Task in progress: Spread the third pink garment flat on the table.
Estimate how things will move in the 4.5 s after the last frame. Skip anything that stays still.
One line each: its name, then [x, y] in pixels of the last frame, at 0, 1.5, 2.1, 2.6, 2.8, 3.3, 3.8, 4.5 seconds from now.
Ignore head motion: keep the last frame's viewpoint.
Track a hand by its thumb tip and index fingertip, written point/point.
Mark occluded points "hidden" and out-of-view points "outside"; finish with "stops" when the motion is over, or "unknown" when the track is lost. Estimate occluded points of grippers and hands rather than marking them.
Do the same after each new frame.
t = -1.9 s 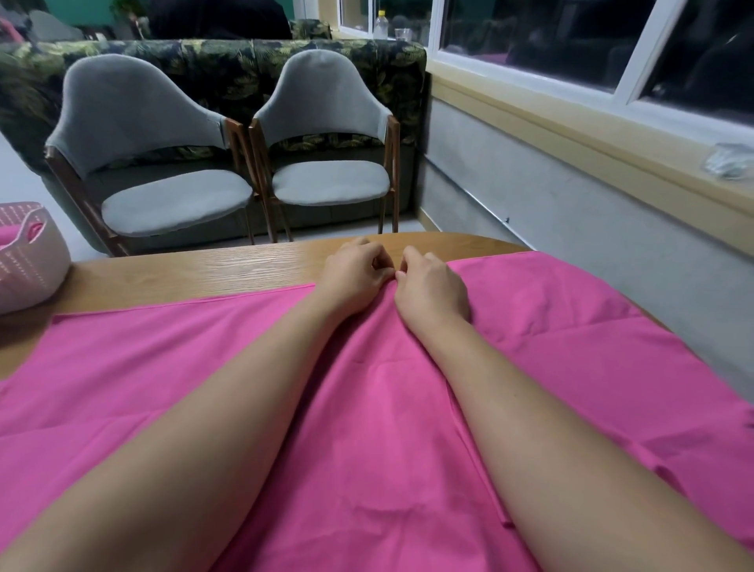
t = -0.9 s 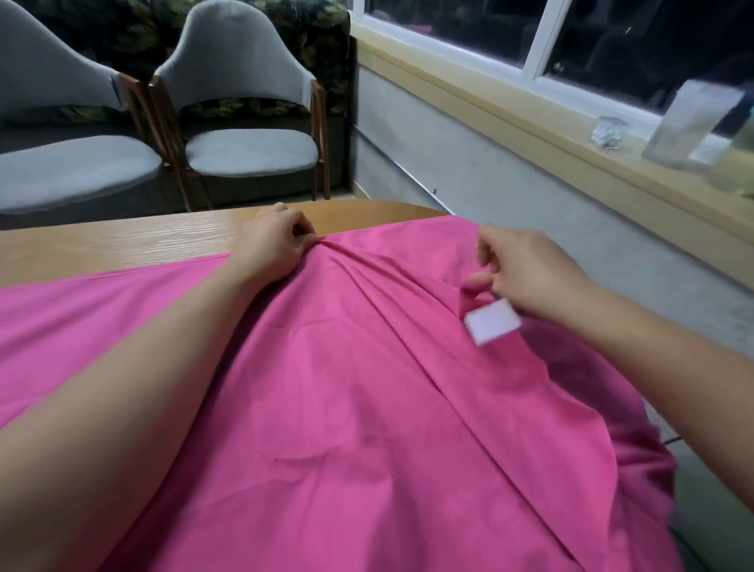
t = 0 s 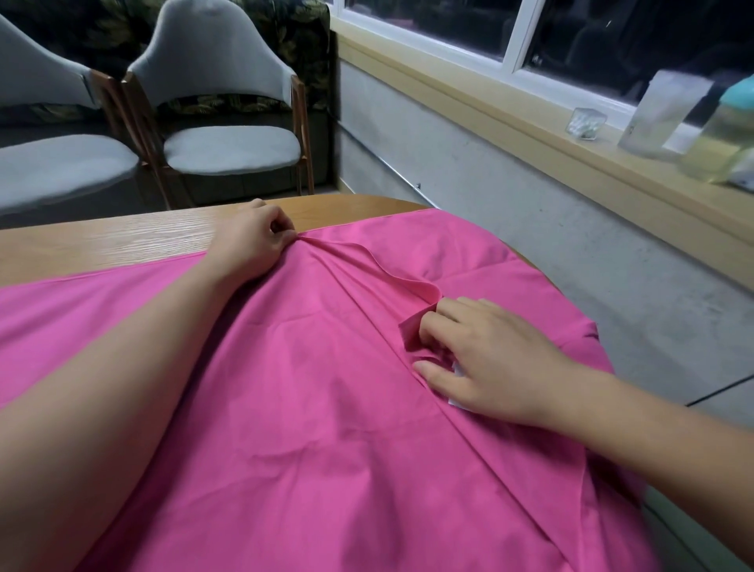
pink garment with white tag and button: [295, 395] [313, 369] [315, 365] [312, 365] [312, 365] [312, 365] [315, 362] [265, 392]
left hand: [296, 233]/[291, 234] [293, 233]/[287, 233] [290, 230]/[284, 230] [286, 227]/[281, 229] [286, 228]/[282, 230] [287, 230]/[281, 231] [287, 230]/[280, 231] [182, 313]/[172, 292]
right hand: [421, 363]/[438, 351] [476, 212]/[471, 216] [461, 189]/[459, 195] [452, 189]/[462, 201] [466, 205]/[480, 204] [521, 263]/[542, 276] [531, 264]/[547, 272] [384, 307]/[388, 292]

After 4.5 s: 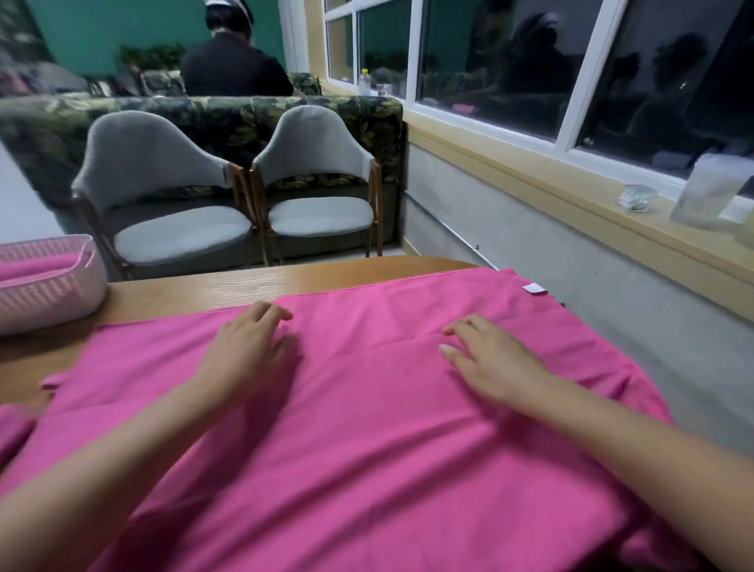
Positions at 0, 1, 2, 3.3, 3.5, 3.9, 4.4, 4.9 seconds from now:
pink garment with white tag and button: [348, 407] [328, 376] [328, 352] [284, 345] [287, 338] [295, 334] [289, 342] [265, 385]
left hand: [296, 339]/[288, 325] [234, 331]/[223, 305] [234, 298]/[226, 281] [14, 509]/[52, 470] [15, 423]/[24, 411] [93, 408]/[82, 384] [61, 410]/[58, 405] outside
right hand: [444, 347]/[447, 336] [372, 325]/[378, 300] [356, 290]/[364, 272] [288, 385]/[299, 386] [286, 334]/[294, 336] [287, 343]/[289, 337] [290, 364]/[299, 367] [291, 436]/[297, 432]

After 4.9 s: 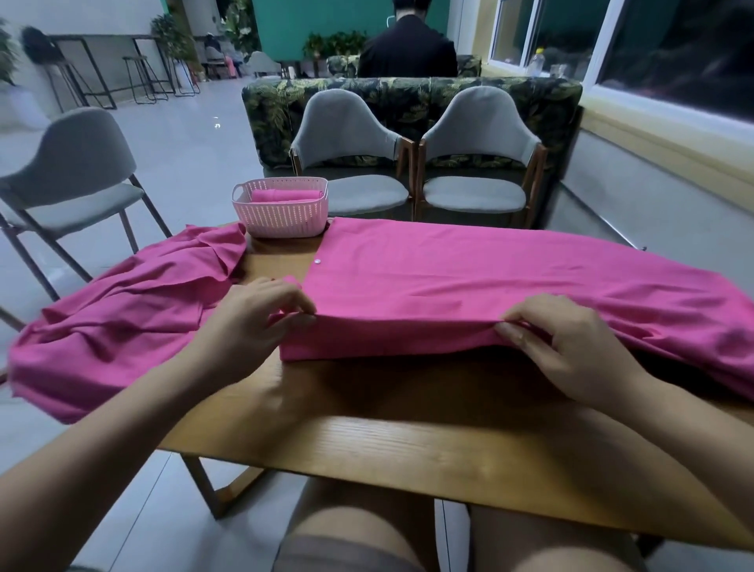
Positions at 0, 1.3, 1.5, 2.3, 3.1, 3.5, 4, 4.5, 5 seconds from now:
pink garment with white tag and button: [495, 285] [495, 283] [498, 284] [496, 295] [497, 310] [499, 322] [504, 323] [498, 324] [520, 327]
left hand: [311, 321]/[311, 318] [340, 342]/[335, 335] [324, 338]/[320, 333] [295, 320]/[287, 316] [262, 390]/[255, 383] [274, 429]/[288, 407] [466, 426]/[463, 408] [575, 443]/[563, 423] [590, 427]/[574, 416]
right hand: [502, 328]/[504, 329] [484, 330]/[490, 329] [494, 330]/[500, 334] [500, 337]/[502, 335] [516, 403]/[518, 406] [494, 440]/[492, 440] [675, 413]/[672, 408] outside outside

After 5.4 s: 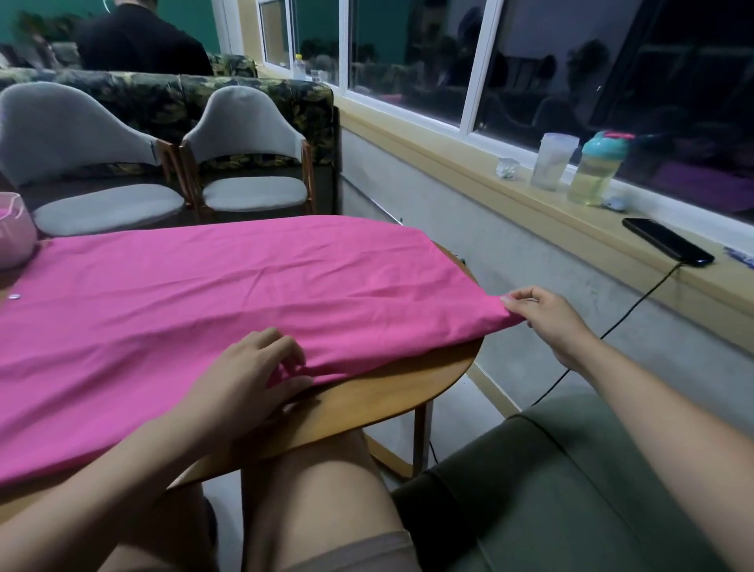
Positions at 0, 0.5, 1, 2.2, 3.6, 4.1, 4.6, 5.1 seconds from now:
pink garment with white tag and button: [236, 307] [239, 308] [241, 308] [254, 309] [250, 316] [247, 315] [239, 323] [239, 323]
left hand: [313, 382]/[301, 366] [312, 383]/[298, 381] [320, 389]/[310, 371] [261, 417]/[252, 409] [107, 472]/[78, 471] outside outside [123, 508]/[129, 416]
right hand: [503, 301]/[506, 303] [506, 285]/[508, 274] [513, 307]/[506, 283] [419, 347]/[419, 339] [254, 420]/[257, 418] [207, 442]/[210, 433] [206, 455]/[216, 414] [284, 450]/[281, 371]

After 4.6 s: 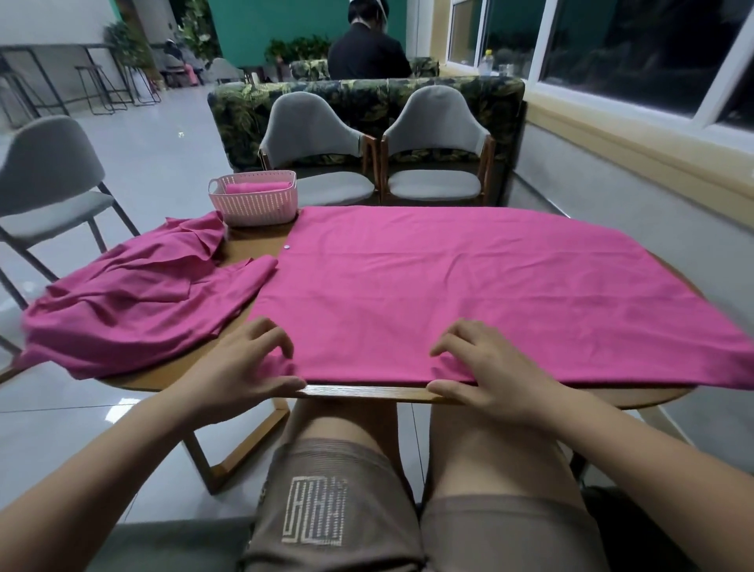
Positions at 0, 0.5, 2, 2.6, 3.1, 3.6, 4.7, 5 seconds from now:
pink garment with white tag and button: [462, 285] [462, 285] [456, 252] [459, 257] [465, 290] [470, 310] [465, 285] [470, 300]
left hand: [304, 384]/[292, 360] [374, 401]/[376, 339] [319, 228]/[309, 237] [325, 256]/[328, 256] [322, 297]/[332, 293] [314, 330]/[324, 320] [327, 239]/[321, 241] [322, 251]/[319, 251]
right hand: [431, 384]/[434, 357] [492, 402]/[489, 338] [508, 224]/[514, 235] [493, 257]/[498, 259] [522, 297]/[523, 293] [538, 324]/[539, 322] [491, 237]/[493, 241] [500, 249]/[501, 252]

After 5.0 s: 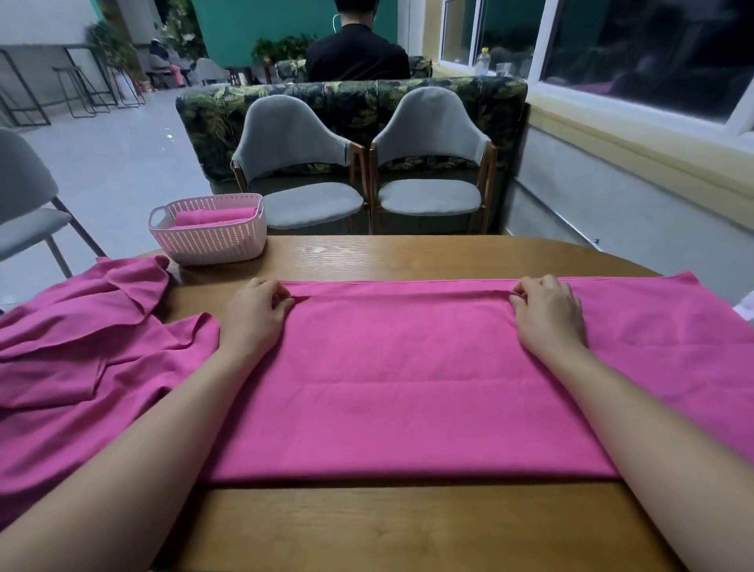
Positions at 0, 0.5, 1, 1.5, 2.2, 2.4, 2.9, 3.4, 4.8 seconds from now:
pink garment with white tag and button: [481, 369] [495, 416] [493, 413] [491, 404] [489, 402] [491, 401] [495, 401] [486, 402] [472, 413]
left hand: [291, 302]/[287, 302] [282, 326]/[273, 328] [291, 313]/[285, 316] [269, 310]/[272, 311] [269, 306]/[265, 293] [266, 300]/[267, 293] [268, 301]/[268, 293] [301, 293]/[307, 282] [523, 306]/[514, 305]
right hand: [516, 297]/[517, 300] [549, 336]/[550, 336] [540, 316]/[539, 322] [536, 302]/[539, 310] [534, 303]/[537, 311] [535, 304]/[538, 311] [536, 304]/[542, 310] [537, 303]/[543, 309] [668, 369]/[669, 359]

